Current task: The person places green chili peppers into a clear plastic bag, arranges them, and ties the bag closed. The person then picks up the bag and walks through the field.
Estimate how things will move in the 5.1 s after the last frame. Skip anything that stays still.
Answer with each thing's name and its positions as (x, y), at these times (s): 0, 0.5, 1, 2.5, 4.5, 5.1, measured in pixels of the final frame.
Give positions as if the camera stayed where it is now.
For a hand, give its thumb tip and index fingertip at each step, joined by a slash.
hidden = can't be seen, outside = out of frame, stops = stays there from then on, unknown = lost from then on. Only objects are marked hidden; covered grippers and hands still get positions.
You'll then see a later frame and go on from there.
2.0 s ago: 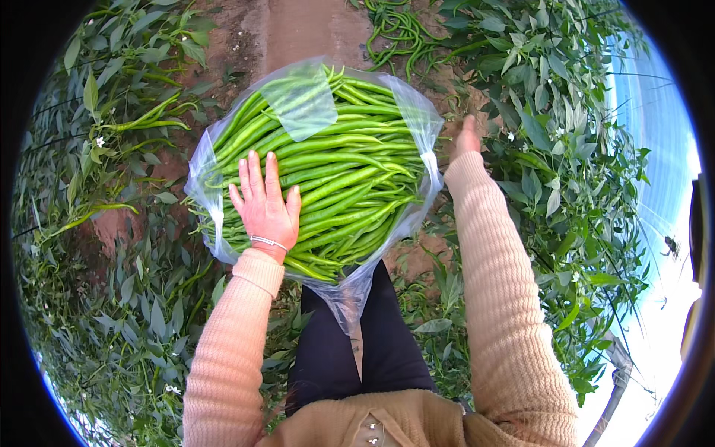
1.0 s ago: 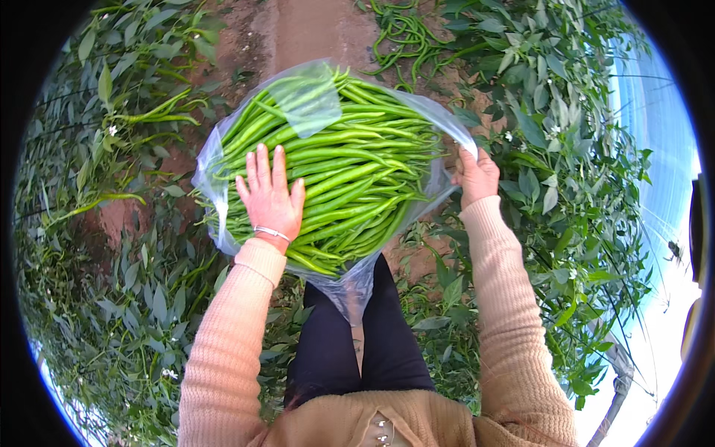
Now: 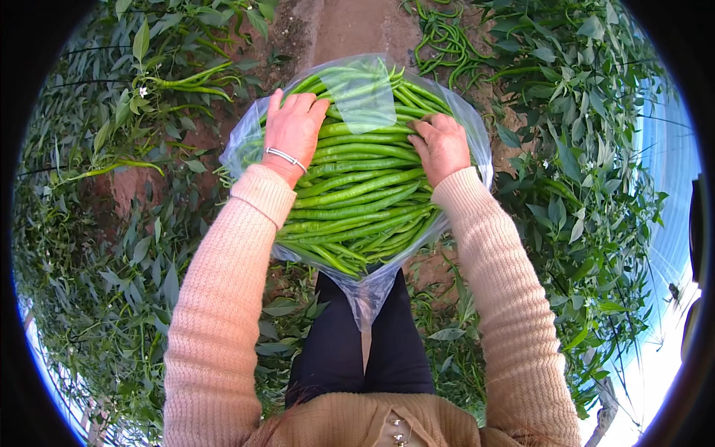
left hand: (320, 115)/(326, 101) (297, 126)/(298, 121) (309, 148)/(308, 136) (289, 230)/(285, 219) (193, 195)/(197, 184) (231, 172)/(227, 164)
right hand: (413, 140)/(413, 124) (432, 143)/(434, 124) (417, 212)/(421, 203) (387, 293)/(376, 281) stops

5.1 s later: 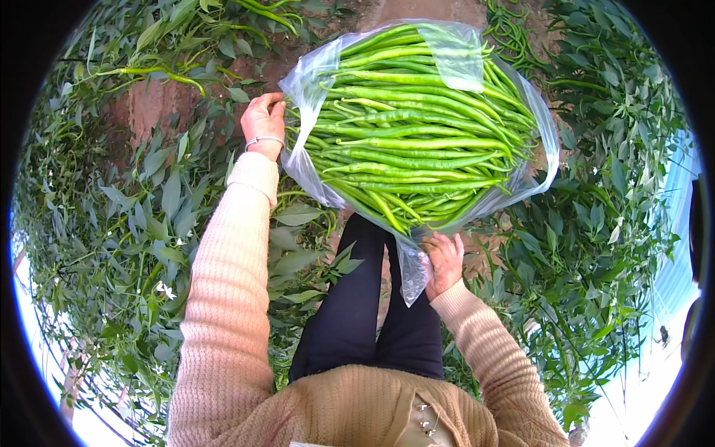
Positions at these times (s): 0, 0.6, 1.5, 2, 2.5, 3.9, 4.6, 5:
clear plastic bag of green chili peppers: (417, 126) (419, 128) (423, 127) (431, 119) (435, 120) (431, 139) (433, 130) (436, 126)
left hand: (282, 104)/(280, 95) (313, 146)/(312, 140) (458, 71)/(421, 70) (461, 92)/(438, 68) (452, 66)/(464, 41) (463, 111)/(453, 117) stops
right hand: (421, 259)/(421, 245) (424, 256)/(420, 244) (413, 250)/(412, 241) (410, 247)/(409, 239) (413, 249)/(411, 242) (415, 247)/(397, 255) (414, 252)/(399, 267) (422, 221)/(403, 236)

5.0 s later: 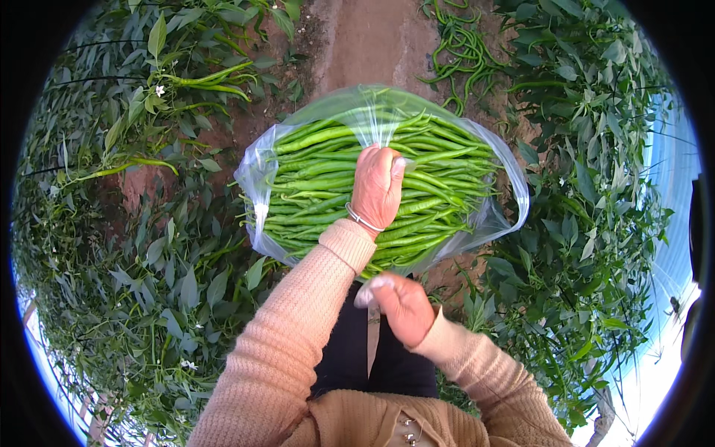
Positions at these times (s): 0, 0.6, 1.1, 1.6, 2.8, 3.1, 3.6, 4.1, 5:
clear plastic bag of green chili peppers: (378, 184) (374, 183) (377, 181) (381, 180) (386, 177) (384, 180) (381, 176) stops
left hand: (402, 159)/(398, 162) (377, 169)/(382, 188) (407, 174)/(390, 169) (404, 184)/(387, 187) (363, 68)/(373, 87) (345, 105)/(356, 141) (355, 143)/(361, 183) (326, 113)/(351, 128) (361, 173)/(373, 201)
right hand: (374, 281)/(362, 293) (385, 201)/(377, 221) (406, 187)/(394, 207) (400, 192)/(383, 211) (373, 211)/(367, 228) (367, 216)/(362, 232) (362, 181)/(364, 200) (359, 171)/(360, 187) (369, 168)/(370, 178)

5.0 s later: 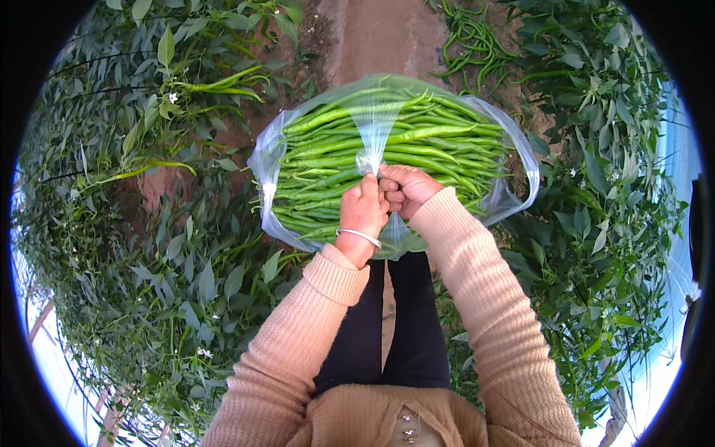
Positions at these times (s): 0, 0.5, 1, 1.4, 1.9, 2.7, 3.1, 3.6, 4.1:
clear plastic bag of green chili peppers: (388, 167) (387, 167) (386, 167) (388, 169) (386, 173) (376, 169) (359, 174) (376, 171) (386, 171)
left hand: (370, 169)/(383, 196) (371, 167)/(368, 190) (377, 159)/(367, 163) (382, 160)/(371, 161) (381, 157)/(368, 157) (386, 145)/(392, 153) (415, 148)/(406, 146) (420, 154)/(416, 142) (388, 163)/(387, 153)
right hand: (379, 163)/(380, 173) (384, 157)/(381, 168) (381, 168)/(387, 176) (389, 177)/(397, 173) (393, 183)/(406, 183) (418, 160)/(404, 163) (429, 150)/(417, 157) (411, 173)/(409, 176) (390, 195)/(390, 192)

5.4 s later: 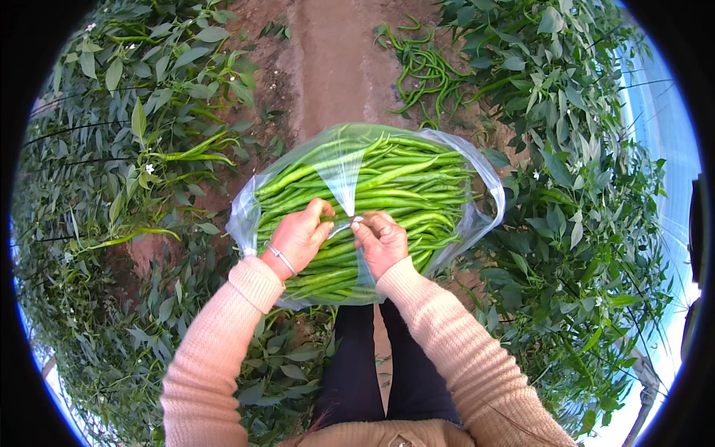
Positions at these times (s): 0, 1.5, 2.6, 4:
clear plastic bag of green chili peppers: (361, 215) (370, 221) (372, 220) (365, 240)
left hand: (335, 225)/(330, 214) (324, 189)/(331, 193) (290, 138)/(292, 150) (363, 214)/(359, 229)
right hand: (351, 226)/(350, 224) (355, 247)/(362, 231) (378, 323)/(372, 324) (385, 337)/(385, 347)

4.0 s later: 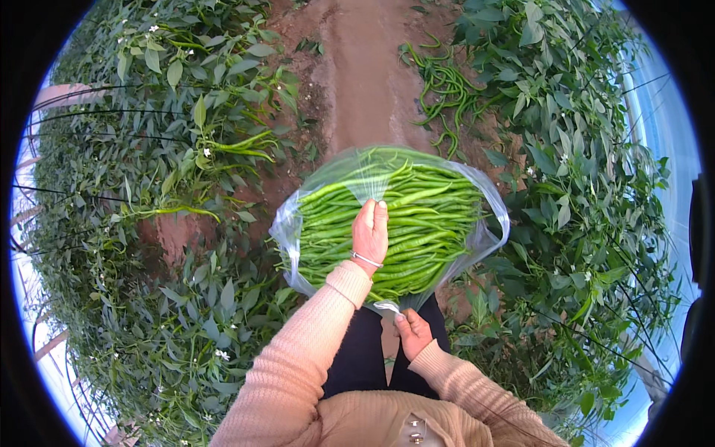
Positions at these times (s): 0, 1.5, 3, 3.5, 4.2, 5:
clear plastic bag of green chili peppers: (383, 226) (379, 223) (377, 209) stops
left hand: (381, 202)/(379, 217) (382, 211)/(373, 221) (364, 196)/(361, 192) (359, 192)/(349, 194) (357, 185)/(360, 192) (380, 213)/(375, 206)
right hand: (396, 317)/(395, 327) (363, 225)/(365, 244) (372, 201)/(373, 213) (371, 213)/(383, 216) (395, 187)/(384, 195) (378, 198)/(382, 201)

